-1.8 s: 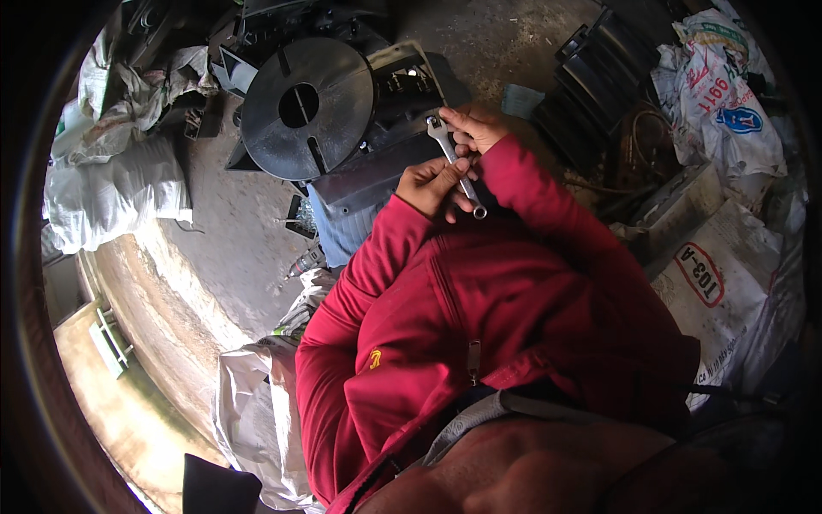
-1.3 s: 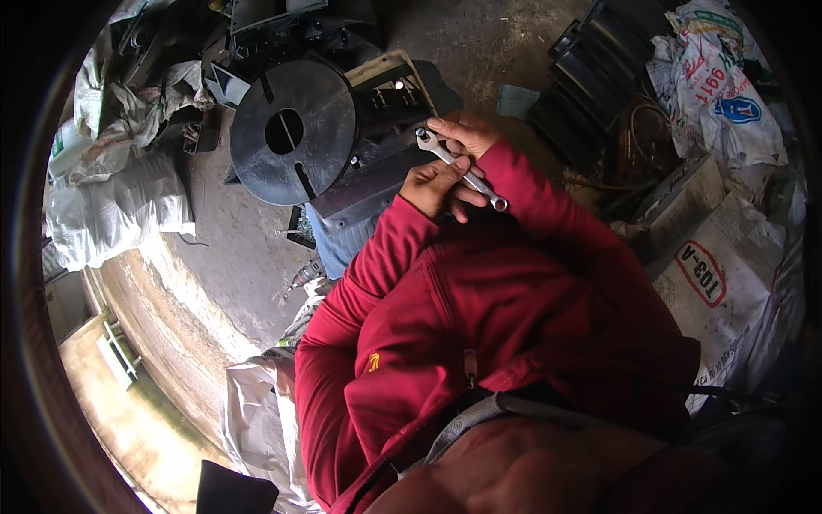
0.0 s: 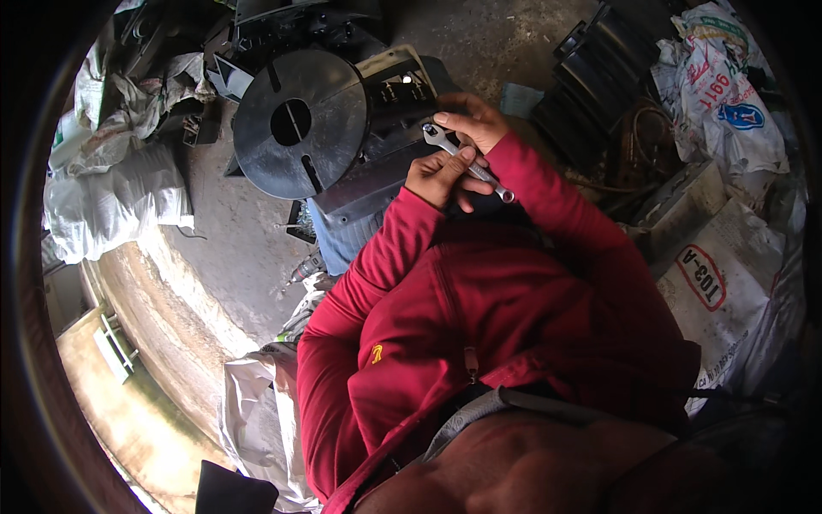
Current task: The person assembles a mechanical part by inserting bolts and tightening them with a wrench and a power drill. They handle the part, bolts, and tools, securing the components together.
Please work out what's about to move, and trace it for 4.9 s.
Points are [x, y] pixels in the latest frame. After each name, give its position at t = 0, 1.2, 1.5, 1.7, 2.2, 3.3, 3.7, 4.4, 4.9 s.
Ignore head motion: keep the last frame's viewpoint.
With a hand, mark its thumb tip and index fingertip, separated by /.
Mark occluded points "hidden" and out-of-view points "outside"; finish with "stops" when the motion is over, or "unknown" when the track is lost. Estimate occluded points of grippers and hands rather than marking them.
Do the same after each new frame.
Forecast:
black plastic horn assembly with round flange: [340, 134] [335, 139] [335, 138] [334, 137] [340, 136] [350, 130] [344, 127] [343, 123] [365, 117]
silver combination wrench: [469, 163] [427, 187] [463, 161] [439, 175] [456, 173] [415, 191] [412, 187] [407, 190] [325, 242]
left hand: [466, 151]/[480, 167] [432, 169]/[437, 190] [456, 145]/[470, 160] [434, 153]/[444, 174] [453, 155]/[464, 173] [416, 171]/[424, 191] [410, 170]/[420, 190] [408, 175]/[416, 192] [308, 237]/[324, 245]
right hand: [439, 118]/[440, 105] [436, 118]/[435, 104] [435, 117]/[434, 102] [436, 118]/[436, 104] [439, 116]/[438, 104] [451, 116]/[444, 126] [451, 120]/[439, 125] [452, 115]/[438, 121] [460, 113]/[454, 125]

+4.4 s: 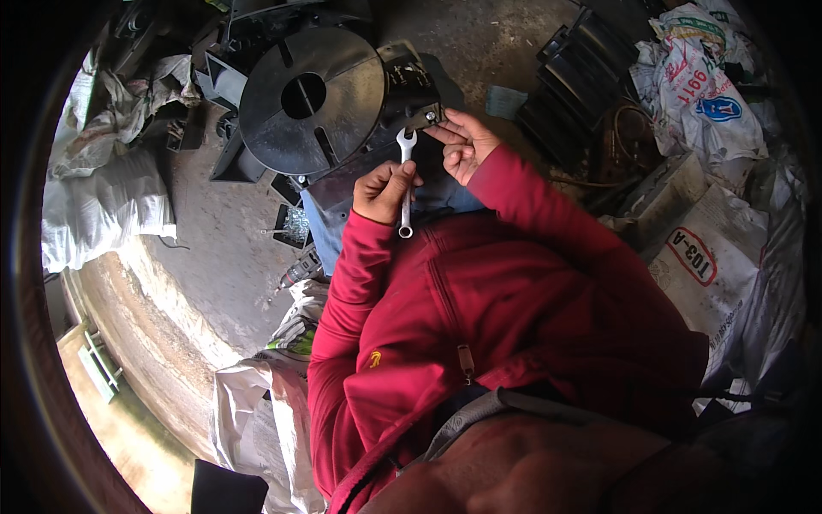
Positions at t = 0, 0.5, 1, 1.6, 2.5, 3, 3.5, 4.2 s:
black plastic horn assembly with round flange: [342, 116] [363, 110] [408, 98] [374, 123] [324, 151] [328, 153] [339, 146] [336, 148]
silver combination wrench: [406, 182] [322, 238] [300, 212] [292, 229] hidden hidden hidden hidden
cordless power drill: [299, 271] [299, 271] [299, 271] [306, 268] [296, 283] [325, 240] [339, 226] [343, 229]
left hand: [409, 165]/[416, 184] [306, 231]/[322, 240] [309, 221]/[316, 222] [332, 252]/[322, 269] [330, 326]/[306, 294] [352, 279]/[339, 229] [371, 265]/[366, 225] [377, 270]/[370, 230]
right hand: [451, 108]/[436, 115] [459, 105]/[452, 118] [494, 103]/[471, 107] [470, 109]/[457, 124] [408, 159]/[397, 178] [408, 169]/[390, 181] stops

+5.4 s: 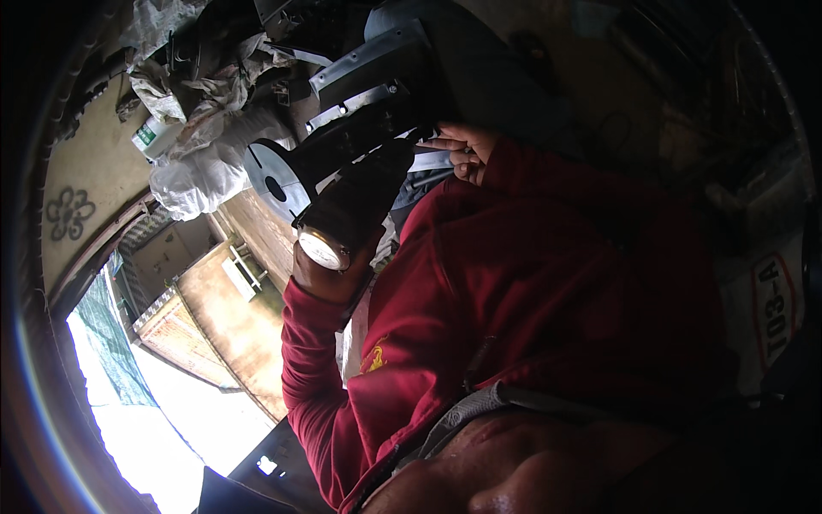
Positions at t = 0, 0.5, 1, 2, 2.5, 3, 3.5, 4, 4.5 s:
black plastic horn assembly with round flange: [356, 128] [351, 129] [375, 114] [371, 142] [401, 139] [396, 139] [362, 155] [380, 179] [384, 185]
cordless power drill: [355, 208] [354, 213] [244, 277] [291, 93] [307, 107] [323, 99] [231, 190] [272, 201] [273, 195]
left hand: [378, 239]/[355, 209] [372, 253]/[349, 216] [274, 298]/[269, 275] [289, 128]/[313, 71] [296, 136]/[336, 60] [303, 115]/[344, 52] [227, 221]/[218, 193] [261, 221]/[257, 196] [263, 209]/[262, 187]
right hand: [439, 122]/[441, 136] [431, 123]/[427, 137] [453, 119]/[453, 129] [420, 77]/[421, 84] [416, 81]/[418, 87] [416, 73]/[420, 84] [319, 113]/[338, 110] [332, 129]/[343, 131] [338, 124]/[349, 129]

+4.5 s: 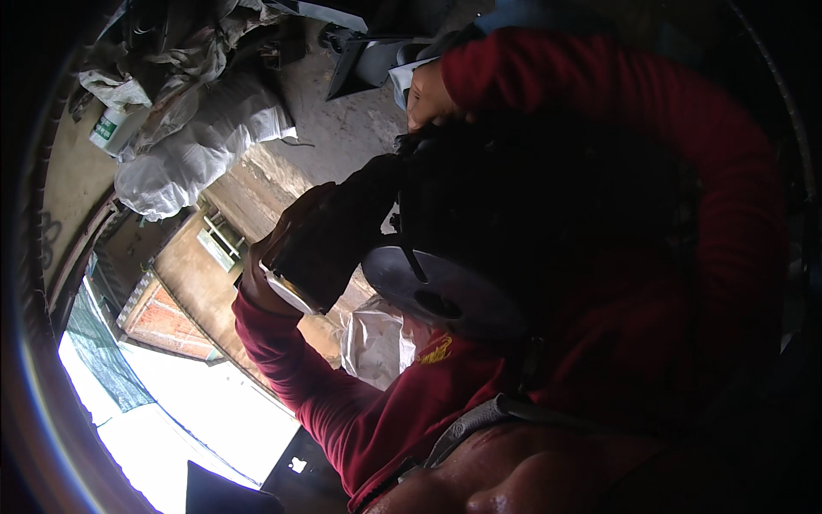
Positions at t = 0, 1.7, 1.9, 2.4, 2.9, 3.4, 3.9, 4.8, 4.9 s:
black plastic horn assembly with round flange: [475, 218] [506, 158] [507, 136] [508, 143] [509, 119] [515, 150] [513, 147] [499, 154] [499, 154]
cordless power drill: [329, 238] [376, 297] [373, 288] [375, 267] [371, 252] [374, 265] [449, 192] [441, 180] [441, 182]
left hand: [316, 259]/[310, 227] [402, 299]/[379, 275] [402, 291]/[378, 266] [398, 277]/[373, 250] [402, 257]/[379, 230] [400, 264]/[388, 232] [428, 183]/[437, 176] [424, 167]/[431, 173] [426, 169]/[433, 176]
right hand: [410, 129]/[418, 133] [502, 205]/[485, 200] [476, 179]/[453, 173] [470, 172]/[454, 175] [466, 172]/[453, 162] [586, 178]/[564, 175] [623, 168]/[624, 193] [594, 218]/[589, 202] [587, 208]/[578, 201]

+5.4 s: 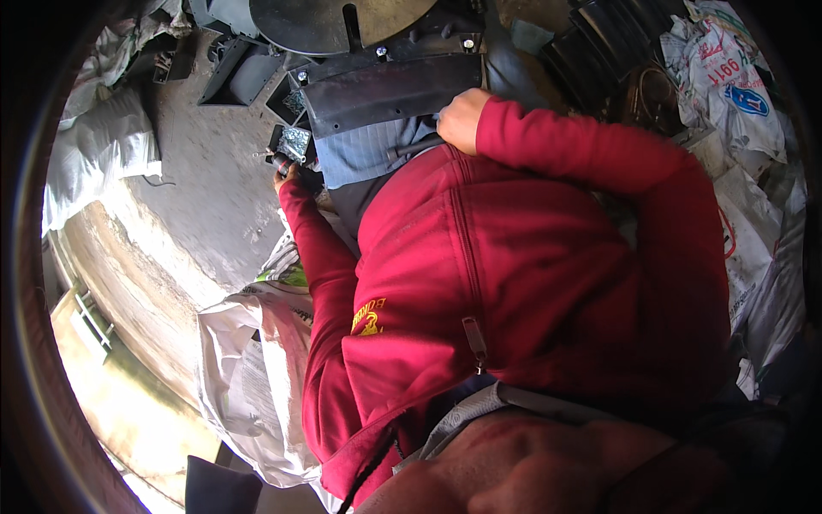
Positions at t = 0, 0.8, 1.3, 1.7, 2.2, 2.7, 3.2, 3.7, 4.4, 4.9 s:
black plastic horn assembly with round flange: [379, 45] [366, 28] [355, 30] outside [350, 8] [407, 35] [415, 61] [411, 52] [410, 46] [409, 44]
small silver bolt: hidden hidden hidden hidden hidden hidden [322, 68] [287, 63] [302, 71] [311, 76]
left hand: [295, 162]/[282, 167] [268, 137]/[254, 136] [296, 92]/[174, 7] [370, 9]/outside [368, 101]/[242, 105] [436, 147]/[393, 108] [327, 82]/[322, 67] [285, 79]/[279, 66] [305, 62]/[294, 45] [302, 99]/[300, 70]
right hand: [453, 136]/[455, 133] [456, 83]/[450, 92] [457, 60]/[447, 67] [486, 13]/[478, 17] unknown

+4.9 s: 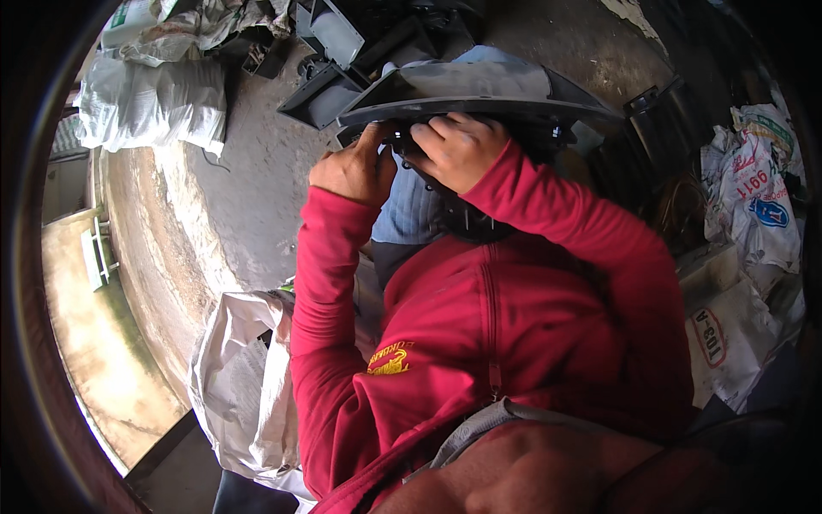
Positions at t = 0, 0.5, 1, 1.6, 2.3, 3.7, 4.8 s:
small silver bolt: [396, 136] hidden hidden [406, 149] [408, 151] [411, 152] hidden
left hand: [383, 152]/[389, 128] [390, 164]/[395, 131] [402, 165]/[395, 133] [408, 160]/[392, 130] [403, 161]/[393, 130] [409, 160]/[397, 132] [411, 162]/[389, 134]
right hand: [418, 150]/[428, 141] [417, 155]/[413, 125] [416, 155]/[411, 125] [423, 155]/[408, 126] [422, 150]/[409, 123] [426, 159]/[417, 127] [429, 157]/[414, 128]

